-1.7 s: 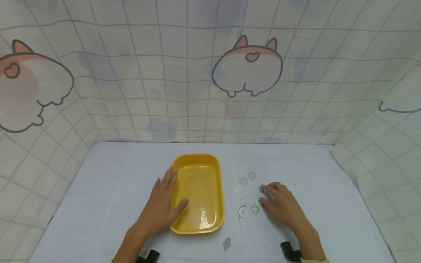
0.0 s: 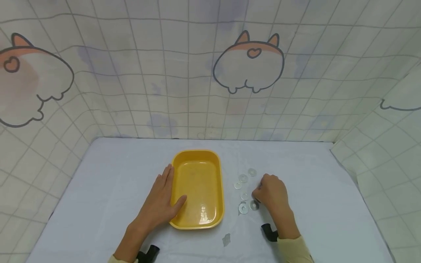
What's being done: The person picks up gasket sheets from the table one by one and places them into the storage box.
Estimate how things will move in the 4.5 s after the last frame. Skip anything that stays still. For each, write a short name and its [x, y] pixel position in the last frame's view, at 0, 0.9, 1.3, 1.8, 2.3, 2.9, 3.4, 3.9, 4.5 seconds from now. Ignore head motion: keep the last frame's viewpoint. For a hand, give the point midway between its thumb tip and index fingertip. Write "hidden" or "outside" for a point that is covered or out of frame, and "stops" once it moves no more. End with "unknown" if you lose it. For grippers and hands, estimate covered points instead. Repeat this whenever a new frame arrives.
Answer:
round metal washer: hidden [258, 179] [250, 175] [239, 172] [235, 171] [230, 173] [225, 177] [219, 180] [212, 180]
right hand: [258, 190] [255, 178] [247, 174] [236, 171] [233, 170] [227, 172] [222, 175] [217, 179] [210, 180]

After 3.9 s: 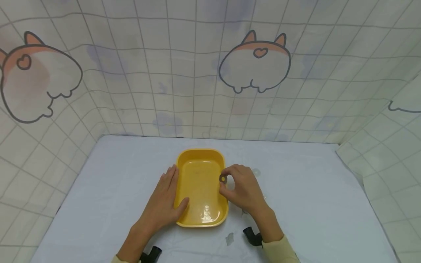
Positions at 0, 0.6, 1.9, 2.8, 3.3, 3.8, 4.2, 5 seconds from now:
round metal washer: [223, 179] [216, 179] [209, 186] stops
right hand: [221, 178] [215, 179] [217, 176] [245, 194] [252, 204] [254, 204] [255, 203] [256, 207]

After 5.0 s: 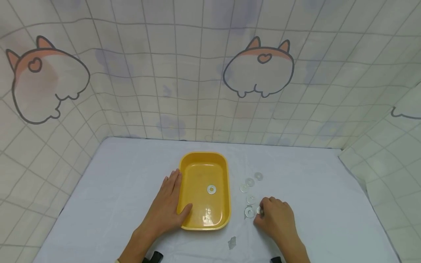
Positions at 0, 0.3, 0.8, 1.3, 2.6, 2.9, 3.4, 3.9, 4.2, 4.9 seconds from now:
round metal washer: [260, 210] [260, 210] [260, 209] [258, 205] [249, 190] [244, 189] [233, 187] [224, 186] [222, 186] [217, 185]
right hand: [259, 211] [259, 209] [258, 207] [255, 203] [246, 189] [242, 189] [230, 187] [222, 186] [220, 186] [216, 184]

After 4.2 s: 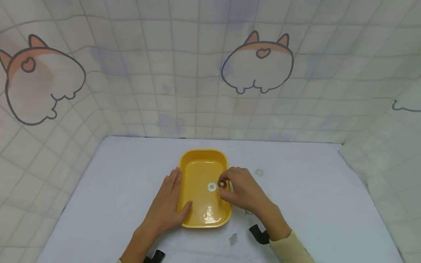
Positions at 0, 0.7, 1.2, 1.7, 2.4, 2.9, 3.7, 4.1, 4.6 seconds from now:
round metal washer: [222, 184] [217, 183] [218, 184] [214, 187] [209, 198] stops
right hand: [220, 184] [216, 182] [216, 184] [213, 187] [209, 188] [221, 182] [238, 190] [243, 195] [245, 206]

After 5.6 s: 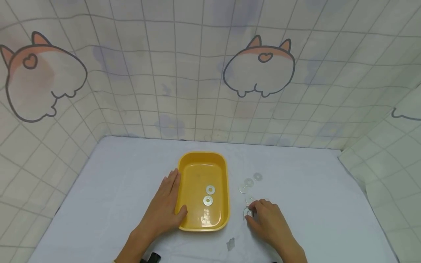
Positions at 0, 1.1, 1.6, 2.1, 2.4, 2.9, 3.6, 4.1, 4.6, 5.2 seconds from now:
round metal washer: [248, 213] [247, 212] [247, 213] [246, 212] [245, 211] [241, 206] [239, 201] [237, 197] [235, 192] [223, 189]
right hand: [246, 211] [247, 213] [246, 213] [245, 211] [244, 209] [240, 204] [238, 199] [236, 196] [232, 192] [221, 188]

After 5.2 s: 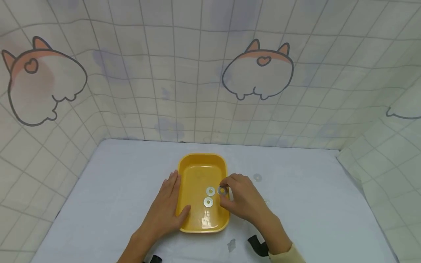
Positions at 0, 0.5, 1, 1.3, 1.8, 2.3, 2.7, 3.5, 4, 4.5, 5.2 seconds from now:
round metal washer: [222, 191] [215, 188] [210, 181] [208, 179] [206, 177] [207, 180] stops
right hand: [221, 190] [214, 186] [209, 181] [207, 178] [205, 177] [202, 174] [209, 172] [231, 178] [238, 189] [245, 197] [248, 200]

